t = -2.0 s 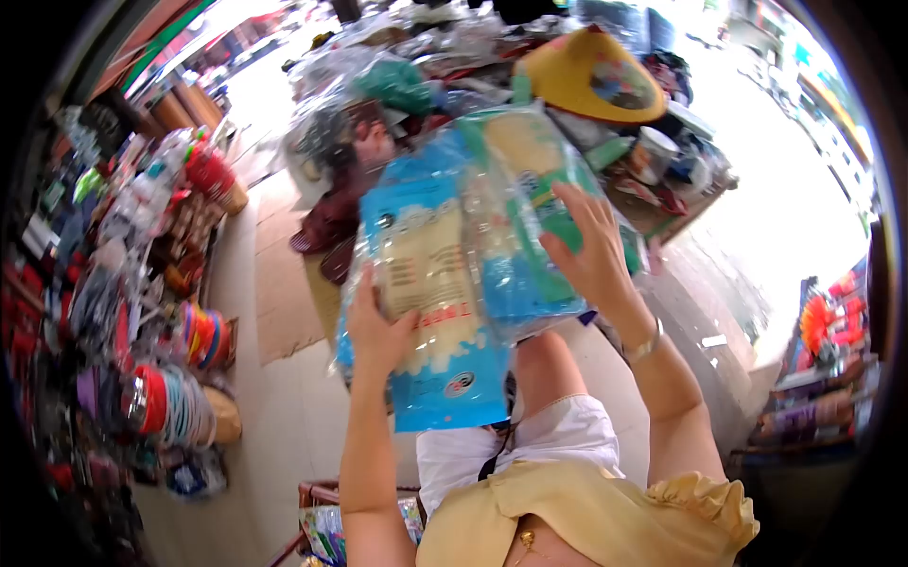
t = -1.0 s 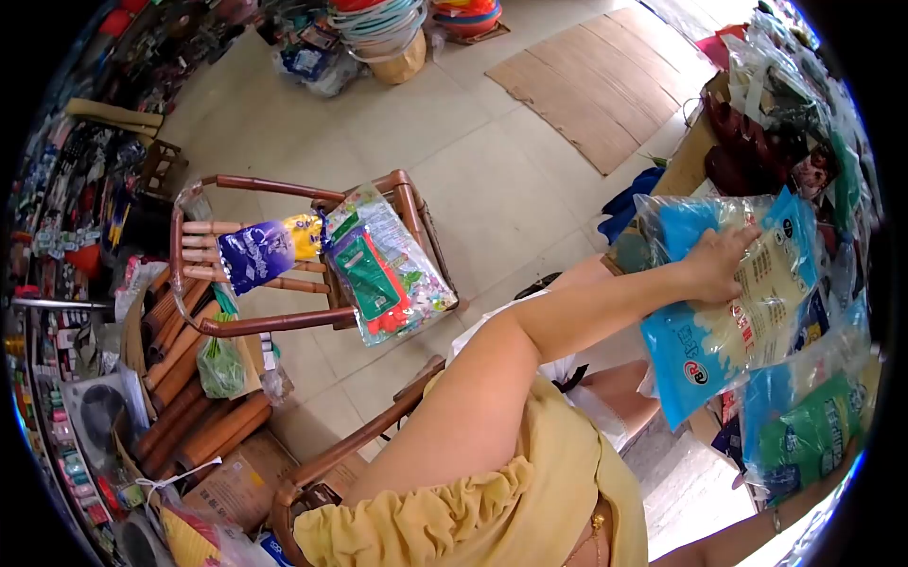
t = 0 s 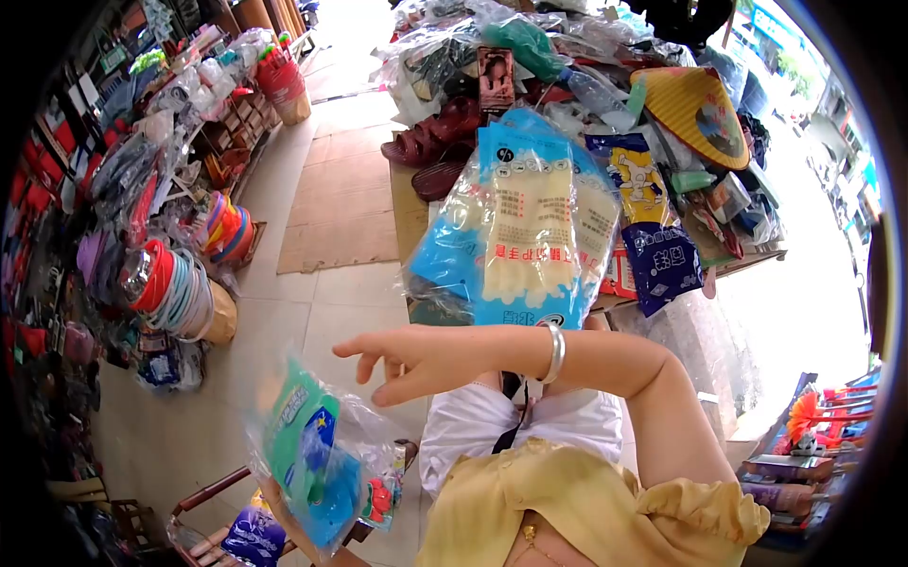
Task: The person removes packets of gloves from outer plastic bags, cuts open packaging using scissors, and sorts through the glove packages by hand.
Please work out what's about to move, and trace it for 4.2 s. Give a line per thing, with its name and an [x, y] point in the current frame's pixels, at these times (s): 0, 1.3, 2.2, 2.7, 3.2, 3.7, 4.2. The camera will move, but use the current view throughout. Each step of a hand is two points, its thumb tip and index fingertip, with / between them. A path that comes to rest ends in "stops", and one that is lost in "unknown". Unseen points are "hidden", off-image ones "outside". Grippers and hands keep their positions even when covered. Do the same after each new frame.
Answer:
clear bag of green and blue glove packets: [312, 454] [346, 479] [469, 431] stops
blue packet of cream gloves: [529, 241] [529, 241] [535, 244] [623, 272] [703, 195] [697, 203] [697, 203]
blue packet of cream gloves: hidden hidden hidden [585, 262] [667, 177] [669, 185] [669, 185]
large clear bag of blue glove packets: [461, 241] [461, 241] [461, 241] [461, 241] [530, 231] [526, 237] [529, 239]
navy packet of yellow gloves: [645, 220] [647, 213] [689, 208] [679, 252] stops
left hand: [273, 476]/[275, 464] [299, 436]/[283, 425] [504, 298]/[479, 260] [613, 347]/[609, 288] [488, 237]/[473, 198] [472, 221]/[446, 198] [466, 286]/[462, 278]
right hand: [379, 400]/[339, 349] [668, 237]/[686, 210] [705, 231]/[709, 218] [654, 272]/[636, 241] [728, 174]/[718, 161] [653, 241]/[650, 220] [626, 281]/[624, 254]

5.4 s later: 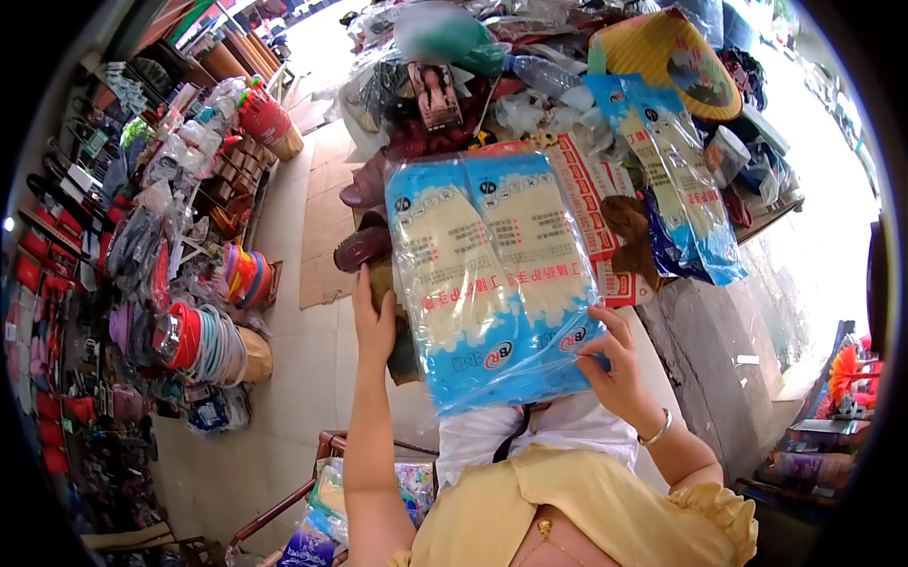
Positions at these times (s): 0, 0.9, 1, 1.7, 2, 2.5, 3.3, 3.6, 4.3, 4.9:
blue packet of cream gloves: [684, 181] [688, 187] [687, 188] [704, 215] stops
large clear bag of blue glove packets: [494, 276] [516, 269] [514, 271] [497, 266] [497, 266] [498, 271] stops
red-handled scissors: hidden [742, 213] [742, 213] [742, 213] [742, 209] [754, 215] [664, 374] [643, 403] [633, 397] [621, 396]
left hand: [382, 293]/[364, 271] [471, 396]/[438, 359] [455, 385]/[424, 346] [409, 403]/[397, 398] [511, 410]/[520, 407] [556, 387]/[565, 391] [552, 392]/[560, 398] [546, 397]/[554, 399] [581, 395]/[590, 396] [579, 401]/[585, 403]
right hand: [577, 362]/[585, 354] [742, 251]/[755, 252] [723, 247]/[734, 243] [733, 220]/[739, 218] [736, 227]/[743, 215] [751, 220]/[762, 208] [662, 413]/[644, 357] [658, 451]/[627, 397] [646, 418]/[627, 393] [632, 418]/[621, 398]

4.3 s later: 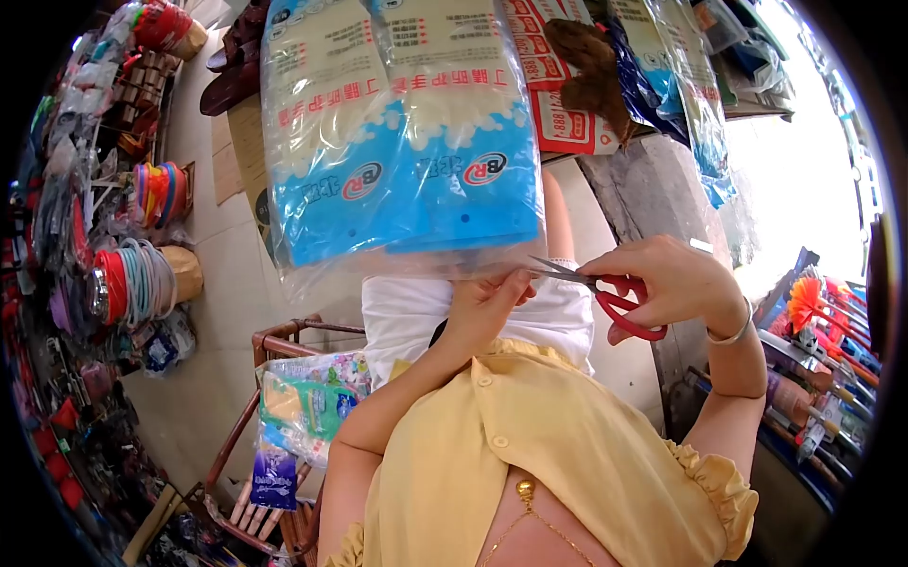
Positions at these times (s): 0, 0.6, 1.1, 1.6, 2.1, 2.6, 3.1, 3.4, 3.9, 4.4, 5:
blue packet of cream gloves: [695, 74] [695, 74] [695, 74] [695, 74] [695, 74] [695, 74] [677, 45] [708, 39] [789, 120] outside [649, 9]
blue packet of cream gloves: [644, 31] [644, 31] [644, 31] [644, 31] [644, 31] [644, 31] [644, 31] [644, 31] outside hidden [556, 243]
large clear bag of blue glove packets: [400, 116] [398, 116] [398, 121] [393, 120] [397, 108] [405, 92] [401, 89] [387, 75] stops
red-handled scissors: [602, 289] [583, 286] [564, 280] [481, 280] [540, 284] [540, 42] [548, 27] stops
left hand: [522, 274]/[534, 274] [520, 282]/[528, 283] [522, 283]/[534, 285] [523, 289]/[522, 283] [502, 316]/[506, 304] [402, 280]/[403, 252] [388, 252]/[390, 238] [542, 30]/[537, 6] outside unknown
right hand: [616, 318]/[588, 277] [597, 317]/[579, 284] [583, 302]/[551, 270] [504, 295]/[468, 265] [567, 308]/[526, 261] [536, 21]/[548, 12] [664, 33]/[678, 19] [734, 34]/[730, 23] [828, 166]/[819, 139] outside [654, 271]/[633, 212]

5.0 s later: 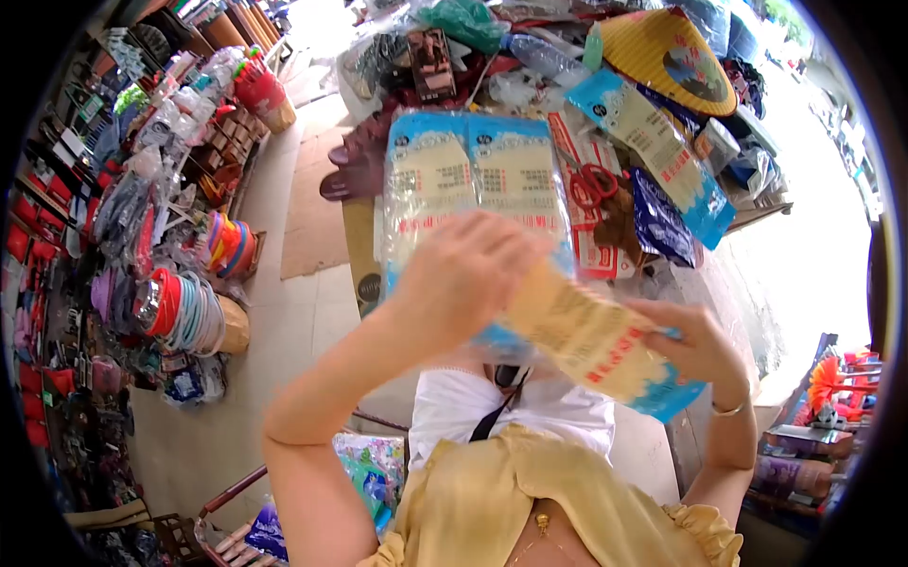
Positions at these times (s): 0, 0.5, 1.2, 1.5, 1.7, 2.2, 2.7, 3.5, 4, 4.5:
blue packet of cream gloves: [582, 326] [590, 424] [558, 397] [555, 396] [554, 391] [536, 399] [507, 361] [499, 247] [485, 222] hidden
large clear bag of blue glove packets: [475, 206] [478, 225] [484, 222] [482, 226] [482, 231] [478, 223] [472, 232] [479, 226] [479, 224] [487, 220]
left hand: [517, 270]/[540, 250] [472, 330]/[476, 318] [488, 327]/[485, 323] [477, 331]/[481, 326] [454, 355]/[460, 350] [479, 334]/[496, 339] [456, 349]/[445, 334] [476, 319]/[479, 313] [476, 318]/[480, 309] [476, 329]/[481, 317]
right hand: [646, 343]/[629, 306] [676, 430]/[672, 406] [602, 438]/[602, 406] [582, 445]/[597, 417] [580, 445]/[594, 418] [567, 450]/[577, 417] [555, 389]/[547, 355] [522, 354]/[501, 357] [499, 329]/[495, 339] [516, 329]/[507, 336]

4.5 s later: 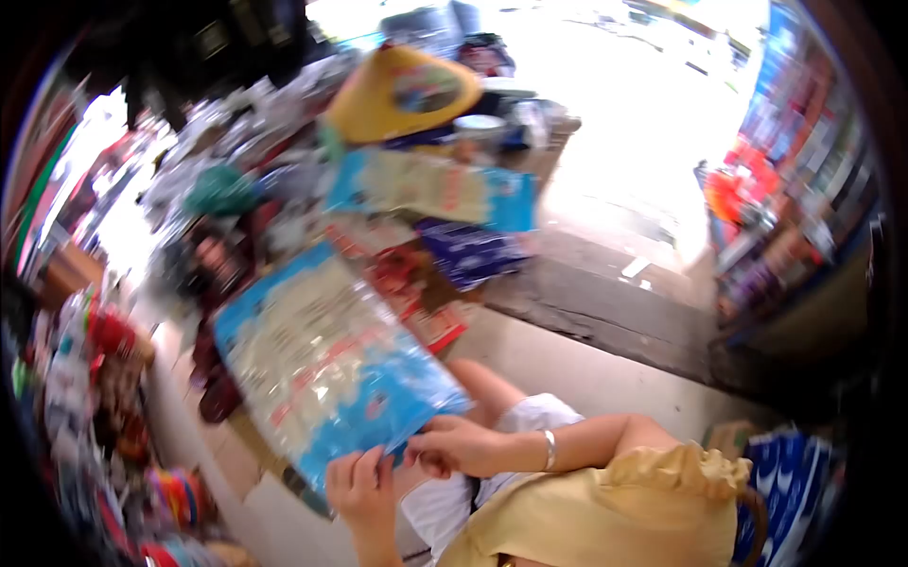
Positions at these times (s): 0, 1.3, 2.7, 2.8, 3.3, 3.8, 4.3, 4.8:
large clear bag of blue glove packets: [333, 361] [328, 369] [359, 563] [360, 558] [357, 561] outside outside outside
left hand: [382, 461]/[376, 452] [287, 483]/[266, 466] outside outside outside outside outside outside
right hand: [411, 439]/[410, 448] [420, 343]/[409, 327] outside/[314, 562] outside/[315, 557] outside/[317, 562] outside outside outside

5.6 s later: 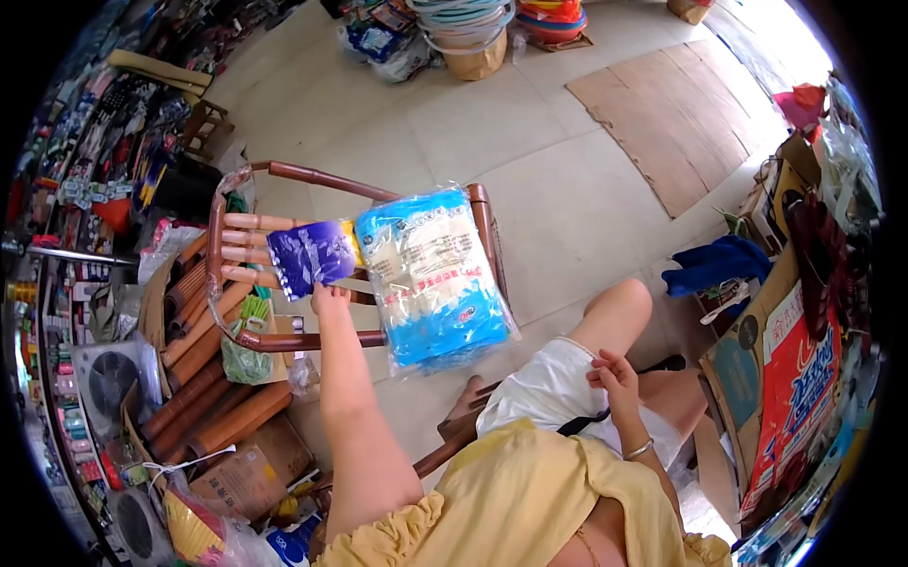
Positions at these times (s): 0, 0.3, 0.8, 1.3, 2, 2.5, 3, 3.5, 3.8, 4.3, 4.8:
navy packet of yellow gloves: hidden hidden hidden hidden [789, 532] [788, 525] hidden [816, 411] [787, 388] [785, 388] [669, 214]
purple-blue packet of yellow gloves: [324, 255] [269, 233] [328, 229] [443, 251] [735, 347] [732, 348] [745, 361] [751, 284] [763, 264] [775, 148] [631, 215]
left hand: [312, 276]/[320, 280] [236, 250]/[233, 241] [204, 267]/[221, 228] [302, 231]/[317, 212] [695, 228]/[704, 206] [765, 286]/[764, 262] [754, 314]/[743, 263] [749, 294]/[745, 286] [766, 302]/[760, 294] [750, 320]/[761, 279] [614, 150]/[630, 146]
right hand: [602, 368]/[599, 352] [595, 362]/[593, 347] [543, 303]/[538, 275] [557, 311]/[551, 287] [738, 472]/[759, 451] [763, 527]/[781, 528] unknown

